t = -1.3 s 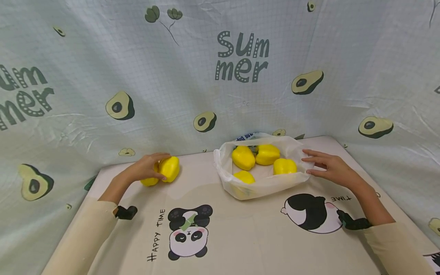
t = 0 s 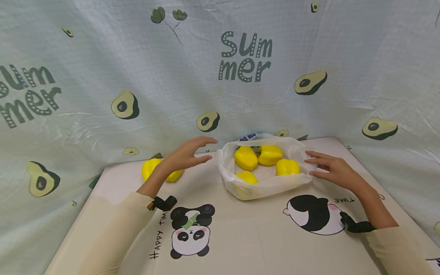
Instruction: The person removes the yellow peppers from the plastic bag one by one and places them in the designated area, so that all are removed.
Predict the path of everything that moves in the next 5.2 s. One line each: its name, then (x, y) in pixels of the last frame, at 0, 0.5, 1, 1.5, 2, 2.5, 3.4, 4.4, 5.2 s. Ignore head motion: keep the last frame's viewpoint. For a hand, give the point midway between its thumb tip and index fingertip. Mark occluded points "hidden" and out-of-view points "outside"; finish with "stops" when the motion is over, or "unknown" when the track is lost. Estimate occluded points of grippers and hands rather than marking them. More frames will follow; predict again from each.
left hand: (211, 151) (232, 150) (253, 149) (269, 149) (271, 155) (277, 157) (287, 163) (293, 165) (290, 160)

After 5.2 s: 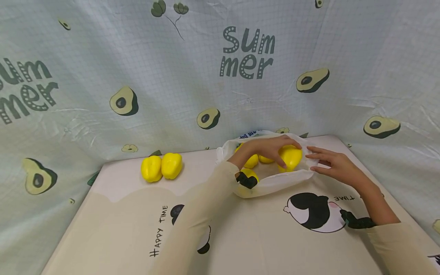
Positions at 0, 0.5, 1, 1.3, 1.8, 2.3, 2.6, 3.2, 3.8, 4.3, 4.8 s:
yellow bell pepper: (290, 158) (286, 154) (278, 148) (273, 147) (265, 148) (255, 148) (252, 146) (244, 146) (231, 148) (222, 149) (214, 152)
left hand: (291, 159) (284, 154) (275, 149) (270, 148) (261, 149) (253, 149) (249, 148) (240, 148) (228, 149) (219, 151) (210, 153)

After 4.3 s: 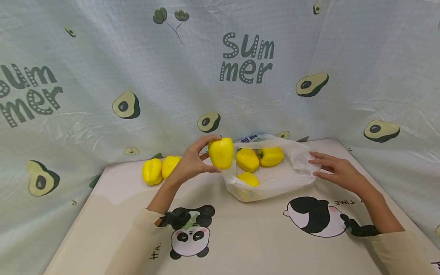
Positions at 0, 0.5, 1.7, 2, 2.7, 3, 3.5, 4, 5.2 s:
yellow bell pepper: (221, 153) (213, 156) (198, 160) stops
left hand: (218, 154) (209, 157) (194, 160) stops

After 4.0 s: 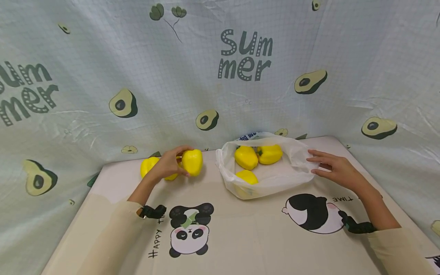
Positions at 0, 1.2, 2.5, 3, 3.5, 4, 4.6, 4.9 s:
left hand: (189, 162) (191, 161) (188, 163) (187, 165) (188, 164) (187, 163) (206, 148) (223, 152)

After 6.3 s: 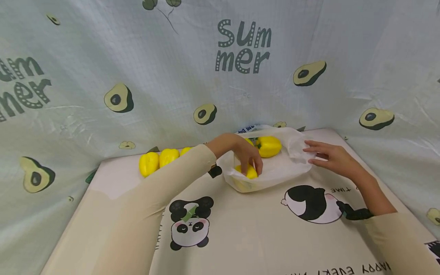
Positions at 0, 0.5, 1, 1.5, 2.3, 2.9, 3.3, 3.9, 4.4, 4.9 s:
yellow bell pepper: (246, 174) (245, 173) (247, 169) (258, 161) (254, 152) (255, 156) (253, 154) (247, 153) (239, 154) (232, 157)
left hand: (250, 176) (251, 177) (256, 176) (255, 162) (254, 152) (252, 156) (249, 154) (243, 153) (236, 154) (228, 156)

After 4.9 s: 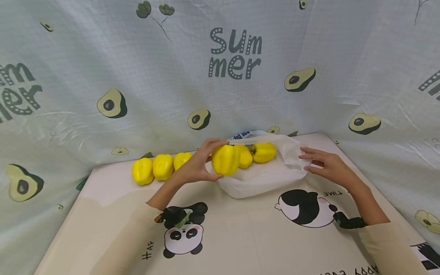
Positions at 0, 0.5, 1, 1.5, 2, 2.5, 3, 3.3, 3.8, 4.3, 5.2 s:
yellow bell pepper: (225, 160) (209, 162) (199, 162) (196, 162) (193, 167) (189, 169) (182, 172) (178, 173) (171, 175) (166, 177) (151, 183)
left hand: (222, 160) (205, 163) (195, 162) (195, 163) (190, 168) (186, 171) (179, 173) (175, 174) (168, 177) (164, 178) (149, 184)

